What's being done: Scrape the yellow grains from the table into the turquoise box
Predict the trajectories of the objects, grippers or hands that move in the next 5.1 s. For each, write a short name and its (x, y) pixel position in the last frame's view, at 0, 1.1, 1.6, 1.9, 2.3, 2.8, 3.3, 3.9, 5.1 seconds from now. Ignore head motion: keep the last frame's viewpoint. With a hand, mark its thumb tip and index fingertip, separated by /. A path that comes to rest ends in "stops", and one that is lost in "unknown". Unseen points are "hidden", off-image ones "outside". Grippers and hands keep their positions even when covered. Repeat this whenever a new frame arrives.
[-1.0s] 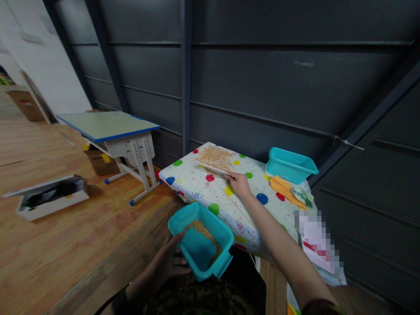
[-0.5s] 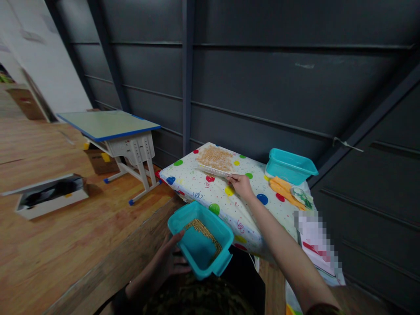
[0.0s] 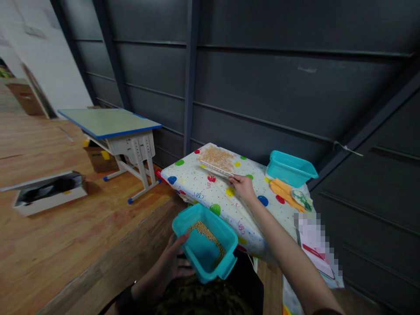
turquoise plastic box: hidden (208, 238) (207, 237) (206, 236) (204, 234) (201, 232) stops
white slotted plastic scraper: (217, 170) (236, 194) (232, 214) (236, 202) (231, 202) (229, 187) (226, 191) (233, 188) (215, 177)
right hand: (226, 176)/(225, 181) (250, 203)/(248, 213) (250, 228)/(242, 229) (251, 220)/(245, 223) (244, 215)/(241, 226) (240, 195)/(242, 212) (239, 199)/(239, 212) (242, 196)/(242, 212) (226, 185)/(228, 197)

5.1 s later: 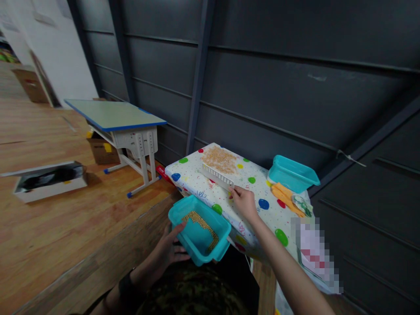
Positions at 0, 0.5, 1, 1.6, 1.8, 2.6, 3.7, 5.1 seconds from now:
turquoise plastic box: (199, 229) (202, 232) (206, 235) (207, 236) (206, 235) (202, 232) (201, 231) (200, 228)
white slotted plastic scraper: (218, 178) (232, 183) (243, 200) (241, 216) (238, 220) (238, 212) (233, 186) (222, 193)
left hand: (185, 220)/(180, 221) (186, 223)/(182, 223) (191, 225)/(187, 228) (190, 227)/(188, 227) (193, 226)/(188, 227) (188, 223)/(184, 224) (187, 222)/(181, 222) (185, 220)/(180, 220)
right hand: (228, 185)/(229, 197) (243, 192)/(243, 208) (256, 212)/(255, 229) (255, 233)/(252, 247) (254, 237)/(249, 251) (251, 227)/(250, 248) (241, 194)/(240, 210) (234, 201)/(236, 217)

